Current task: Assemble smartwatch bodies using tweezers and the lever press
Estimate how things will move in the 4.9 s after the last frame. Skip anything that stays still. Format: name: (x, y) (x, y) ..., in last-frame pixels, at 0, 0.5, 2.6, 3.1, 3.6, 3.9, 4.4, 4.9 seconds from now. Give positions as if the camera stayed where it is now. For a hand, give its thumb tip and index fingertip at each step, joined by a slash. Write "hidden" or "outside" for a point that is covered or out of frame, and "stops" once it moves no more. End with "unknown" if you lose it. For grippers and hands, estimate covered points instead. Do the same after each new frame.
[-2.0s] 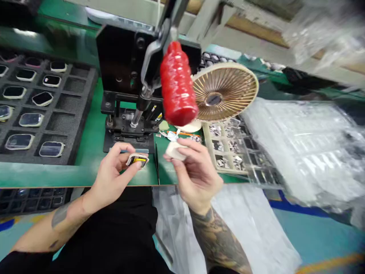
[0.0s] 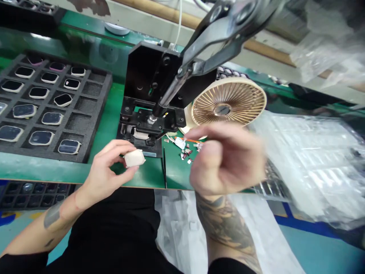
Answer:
cream smartwatch body: (135, 158) (126, 147) hidden hidden hidden hidden hidden hidden
cream smartwatch body: (69, 147) (69, 147) hidden (151, 162) (150, 165) (148, 160) (145, 157) (151, 165)
cream smartwatch body: (141, 135) (141, 140) (88, 106) stops
black tweezers: (164, 167) hidden (183, 171) (186, 171) (182, 163) (190, 174) (269, 201) (177, 162)
left hand: (137, 164)/(137, 151) (126, 152)/(131, 140) unknown
right hand: (187, 145)/(180, 126) (146, 145)/(135, 134) (183, 173)/(176, 165) (174, 169)/(177, 165) (173, 162)/(173, 160) (185, 173)/(184, 168) (269, 182)/(258, 187) (183, 178)/(176, 171)

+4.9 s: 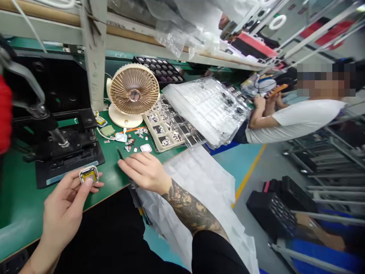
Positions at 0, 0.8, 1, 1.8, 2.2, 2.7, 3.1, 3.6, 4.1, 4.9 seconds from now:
cream smartwatch body: (88, 176) (90, 178) (89, 178) (90, 179) (87, 183) (82, 181) (84, 178) (86, 174) (89, 178) (84, 175)
cream watch back cover: hidden hidden hidden hidden hidden hidden hidden (168, 175) (187, 177) (83, 172)
left hand: (94, 177)/(92, 168) (94, 180)/(91, 171) (93, 179)/(91, 173) (97, 179)/(100, 176) (92, 181)/(93, 191) (91, 178)/(85, 168) unknown
right hand: (128, 169)/(118, 167) (175, 121)/(170, 122) (169, 122)/(166, 123) (95, 171)/(89, 172) (91, 192)/(76, 179) (171, 183)/(169, 180) (160, 204)/(159, 195) (164, 178)/(164, 172) (187, 180)/(188, 175) (96, 178)/(81, 169)

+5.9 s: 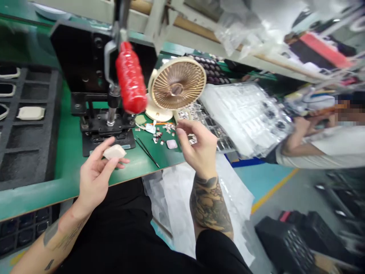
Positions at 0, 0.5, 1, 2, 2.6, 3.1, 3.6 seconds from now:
cream smartwatch body: (115, 153) (129, 162) (127, 163) (122, 157) (118, 153) (115, 157) (93, 157)
left hand: (120, 158)/(116, 146) (132, 166)/(130, 159) (130, 168)/(125, 158) (127, 158)/(120, 159) (120, 152)/(117, 145) (119, 157)/(114, 142) (104, 162)/(96, 143)
right hand: (179, 130)/(175, 125) (196, 127)/(190, 127) (187, 130)/(184, 129) (137, 150)/(133, 145) (203, 128)/(201, 123) (138, 129)/(132, 35) (142, 125)/(128, 110)

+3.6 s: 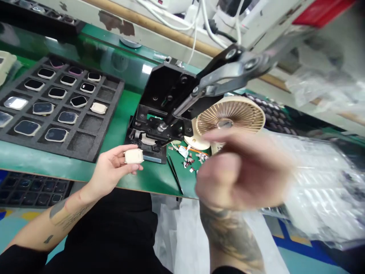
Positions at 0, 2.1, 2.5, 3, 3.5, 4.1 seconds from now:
press lever with red handle: (319, 11) (190, 64) (148, 98) stops
cream smartwatch body: (148, 140) (143, 165) (151, 169) (163, 166) (161, 165) (166, 168)
left hand: (143, 166)/(138, 146) (145, 168)/(142, 157) (151, 171)/(148, 159) (163, 168)/(163, 163) (163, 167)/(160, 164) (168, 172)/(167, 165)
right hand: (201, 149)/(192, 132) (162, 130)/(169, 121) (245, 174)/(237, 167) (239, 181)/(230, 175) (193, 169)/(190, 167) (177, 167)/(177, 164)

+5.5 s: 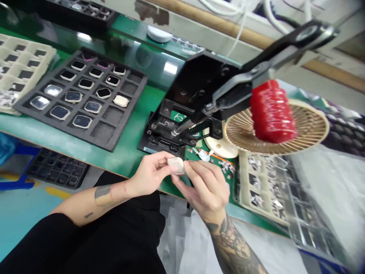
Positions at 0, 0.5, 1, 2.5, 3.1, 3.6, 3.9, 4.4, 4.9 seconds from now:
press lever with red handle: (272, 112) (259, 106) (254, 70) stops
cream smartwatch body: (176, 165) (161, 167) (107, 133) (112, 115) stops
cream smartwatch body: (82, 121) (82, 121) (82, 121) (161, 172) (175, 167) (174, 167) (174, 168) (172, 163) (170, 165)
black tweezers: (195, 179) (195, 179) hidden (191, 172) (218, 180) (217, 187) (216, 185) (229, 187) outside
left hand: (182, 168)/(179, 163) (165, 173)/(164, 155) (118, 143)/(109, 126) (163, 177)/(167, 171) (179, 170)/(179, 157) (181, 172)/(179, 159) (180, 172)/(180, 159) (179, 167)/(176, 153) (173, 166)/(171, 153)
right hand: (175, 170)/(176, 164) (225, 148)/(239, 87) unknown

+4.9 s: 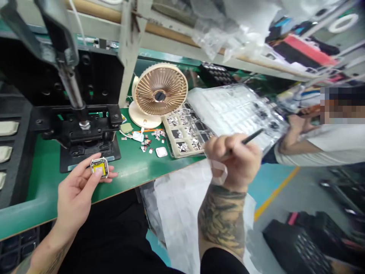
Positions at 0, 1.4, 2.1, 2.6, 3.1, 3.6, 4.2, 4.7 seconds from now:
cream smartwatch body: (99, 167) (111, 175) (111, 175) (112, 174) (108, 174) (111, 184) (100, 180) (103, 183)
black tweezers: (242, 143) (135, 160) stops
left hand: (100, 167)/(99, 154) (112, 179)/(113, 167) (112, 179)/(114, 168) (112, 180)/(114, 169) (113, 175)/(115, 171) (118, 183)/(125, 181) (115, 179)/(118, 176) (116, 180)/(118, 182)
right hand: (228, 137)/(221, 147) (183, 132)/(177, 132) (184, 134)/(179, 136) (185, 134)/(182, 136) (152, 145)/(150, 144) (115, 165)/(111, 167) (115, 173)/(110, 174) (118, 177)/(109, 176)

